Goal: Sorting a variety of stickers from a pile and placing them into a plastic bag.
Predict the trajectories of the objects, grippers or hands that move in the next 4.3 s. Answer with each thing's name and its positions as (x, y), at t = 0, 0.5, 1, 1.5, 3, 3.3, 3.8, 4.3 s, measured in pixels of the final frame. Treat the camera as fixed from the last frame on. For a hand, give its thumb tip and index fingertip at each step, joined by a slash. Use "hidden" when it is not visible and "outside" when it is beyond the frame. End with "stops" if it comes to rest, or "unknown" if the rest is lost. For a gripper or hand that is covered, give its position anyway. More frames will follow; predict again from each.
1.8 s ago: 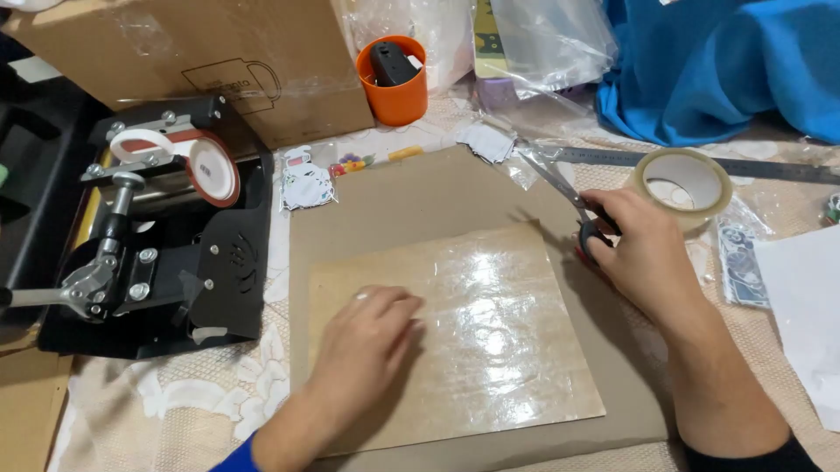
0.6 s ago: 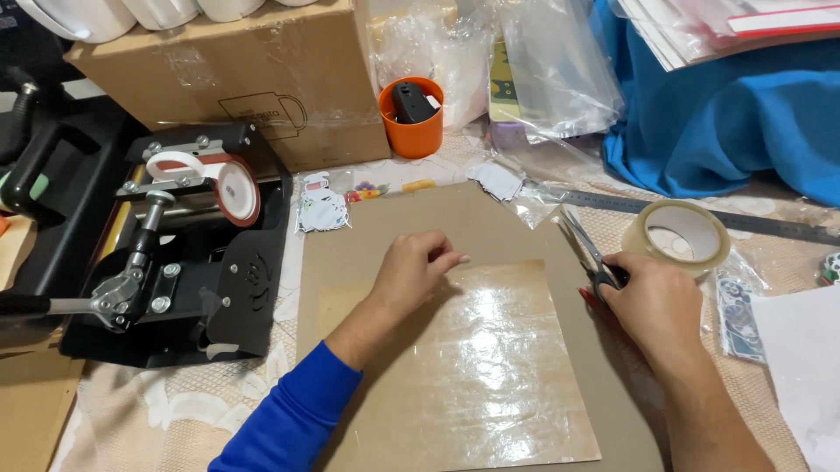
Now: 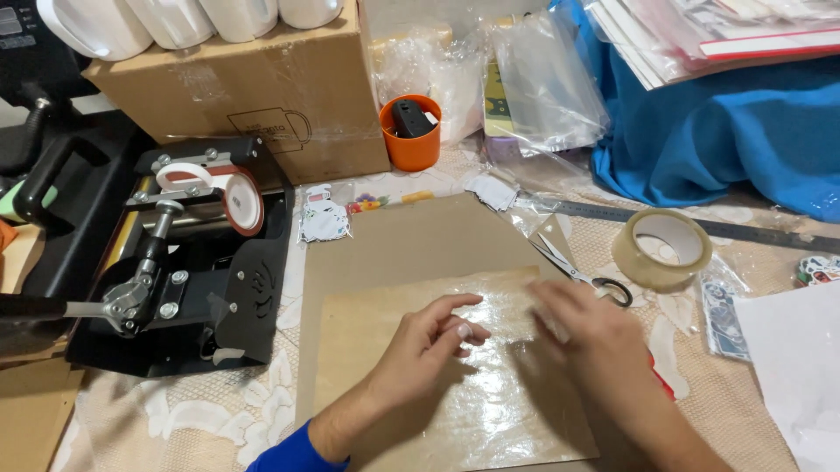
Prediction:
roll of clear packing tape: (663, 248) (663, 248) (663, 248) (659, 239) (637, 189) stops
white paper towel with clear plastic: (797, 374) (797, 374) (797, 374) (797, 374) outside (735, 343) (553, 314) (499, 301)
left hand: (466, 327)/(484, 300) (510, 379)/(525, 319) (447, 349)/(457, 317) (444, 421)/(437, 332) (417, 352)/(410, 297) (498, 338)/(524, 325) (467, 326)/(454, 301) (441, 336)/(431, 317)
right hand: (529, 325)/(537, 284) outside/(718, 413) unknown

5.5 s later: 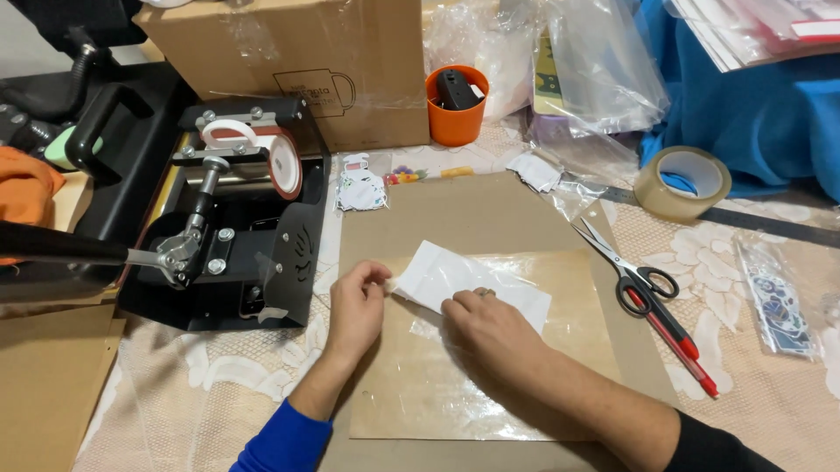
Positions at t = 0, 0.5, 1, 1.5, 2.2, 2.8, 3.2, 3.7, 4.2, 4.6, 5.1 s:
white paper towel with clear plastic: (470, 288) (480, 322) (507, 262) (608, 29) (622, 53) stops
left hand: (380, 288)/(399, 278) (452, 307)/(464, 280) (433, 256)/(436, 252) (412, 246)/(415, 246) (421, 264)/(423, 251) (403, 343)/(404, 263) (419, 335)/(418, 263) (419, 337)/(420, 265) stops
right hand: (458, 337)/(445, 318) (496, 310)/(497, 281) (535, 219)/(535, 218) (633, 70)/(641, 51) outside outside outside outside outside outside outside

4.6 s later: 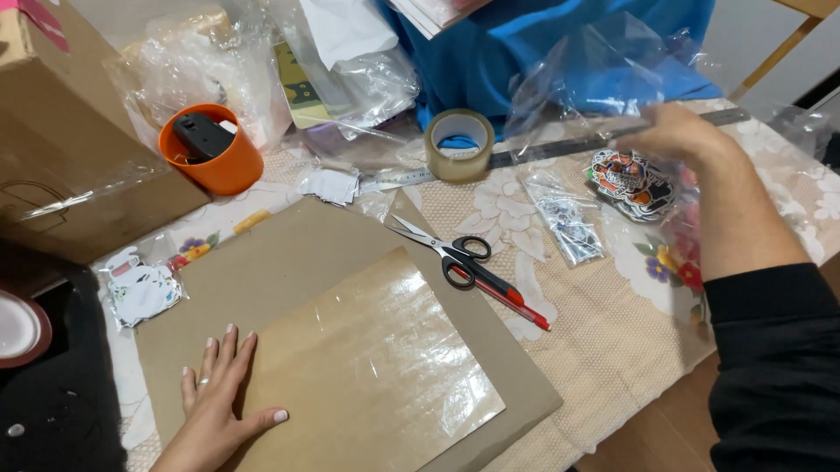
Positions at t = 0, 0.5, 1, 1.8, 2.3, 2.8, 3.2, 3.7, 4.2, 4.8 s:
empty clear plastic bag: (597, 92) (561, 128) stops
large stack of stickers: (631, 186) (635, 194) (717, 164) (305, 399) (295, 400) (299, 400) (302, 401) (277, 422) (303, 420) (303, 420)
clear plastic sticker bag: (630, 194) (634, 200) (681, 178) (306, 398) (297, 401) (299, 402) (304, 409) (272, 431) (302, 436) (302, 436)
small bunch of colorful stickers: hidden hidden (737, 111) (298, 354) (302, 334) (311, 338) (348, 265) (341, 322) (294, 379) (271, 396)
green and blue sticker: hidden hidden hidden (269, 349) (264, 335) (272, 337) (316, 332) (333, 327) (351, 321) (361, 324)
left hand: (285, 411)/(253, 334) (286, 411)/(255, 335) (287, 410)/(253, 336) (296, 401)/(287, 361) (287, 402)/(276, 363) (299, 400)/(277, 365) (288, 405)/(277, 368) (257, 417)/(217, 375) (265, 401)/(272, 378) (272, 406)/(256, 377)
right hand: (608, 145)/(634, 122) (613, 187)/(643, 170) (727, 132)/(709, 121) (303, 370)/(308, 307) (310, 372)/(309, 322) (306, 356)/(309, 317) (354, 274)/(359, 262) (348, 332)/(337, 321) (311, 386)/(304, 371) (379, 338)/(363, 309)

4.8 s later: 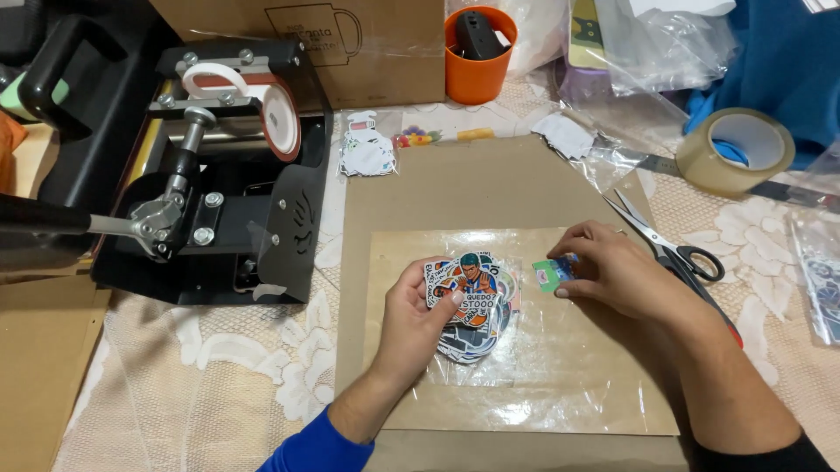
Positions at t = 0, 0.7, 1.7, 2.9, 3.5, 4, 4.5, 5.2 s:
clear plastic sticker bag: (479, 347) (479, 347) (479, 347) (479, 347) (479, 347) (479, 347) (479, 347) (462, 336)
small bunch of colorful stickers: (462, 288) (481, 293) outside (608, 174) (431, 132) (632, 146) hidden hidden
green and blue sticker: (555, 273) (489, 290) outside (613, 160) (419, 124) (631, 143) hidden hidden
small bag of blue stickers: (822, 286) (822, 286) (822, 286) (573, 156) (401, 130) (431, 129) stops
left hand: (461, 296)/(455, 265) (484, 307)/(475, 274) (423, 273)/(423, 261) (412, 275)/(421, 265) (403, 281)/(413, 272) (406, 271)/(415, 261) (407, 269)/(413, 256) (419, 283)/(416, 249)
right hand: (558, 295)/(552, 262) (488, 309)/(521, 254) outside (627, 175)/(648, 181) (429, 126)/(439, 118) (649, 153)/(652, 134) unknown

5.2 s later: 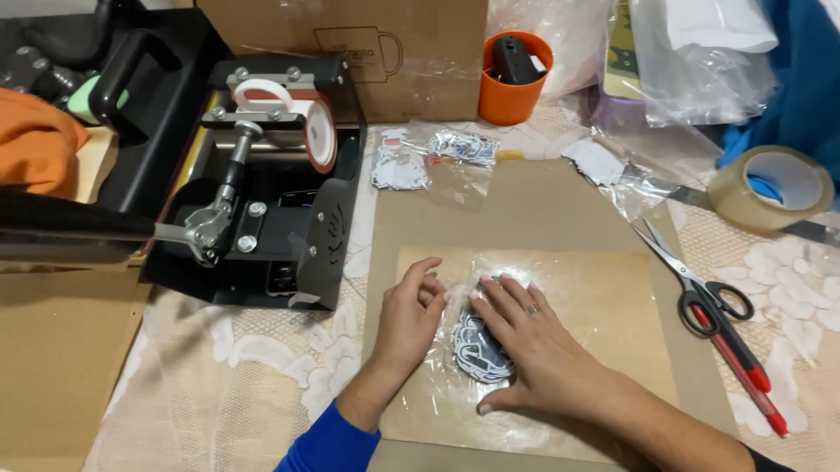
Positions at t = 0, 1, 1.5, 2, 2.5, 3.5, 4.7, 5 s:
large stack of stickers: (482, 344) (493, 259) (472, 291) (515, 324) (510, 328) (506, 346) (529, 296) (524, 316)
clear plastic sticker bag: (483, 351) (511, 251) (487, 261) (520, 297) (537, 313) (524, 331) (570, 338) (577, 349)
left hand: (442, 296)/(441, 263) (492, 201)/(476, 150) (468, 211)/(466, 184) (495, 244)/(492, 252) (538, 269)/(507, 271) (494, 285)/(492, 307) (490, 284)/(503, 301) (490, 296)/(482, 317)
right hand: (478, 409)/(474, 296) (597, 313)/(609, 280) (533, 231)/(547, 225) (569, 241)/(566, 241) (618, 275)/(602, 286) (516, 292)/(514, 276) (540, 306)/(522, 280) (536, 317)/(515, 290)

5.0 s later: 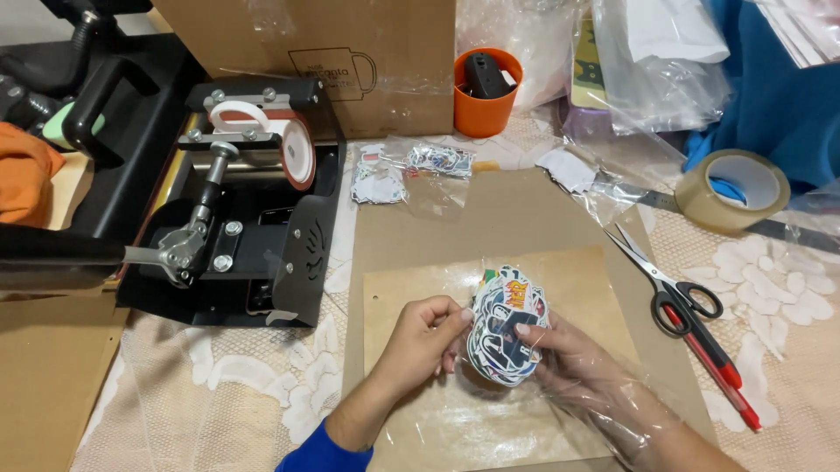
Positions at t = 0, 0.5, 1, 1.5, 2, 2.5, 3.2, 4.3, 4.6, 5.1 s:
large stack of stickers: (507, 328) (539, 319) (798, 241) (499, 334) (478, 323) (466, 311) (474, 334) (482, 332) (468, 328) (470, 327)
clear plastic sticker bag: (558, 361) (521, 336) (556, 321) (573, 333) (573, 355) (581, 339) hidden hidden hidden hidden
left hand: (470, 311)/(463, 332) (445, 298)/(440, 320) (443, 303)/(428, 325) (489, 345)/(486, 308) (470, 335)/(469, 300) (457, 322)/(459, 287) (476, 340)/(473, 302) (475, 336)/(467, 309) (469, 332)/(463, 303) (466, 333)/(461, 303)
right hand: (515, 330)/(496, 302) (548, 312)/(528, 296) (809, 254)/(831, 194) (497, 337)/(494, 306) (561, 313)/(585, 266) (565, 339)/(589, 321) unknown

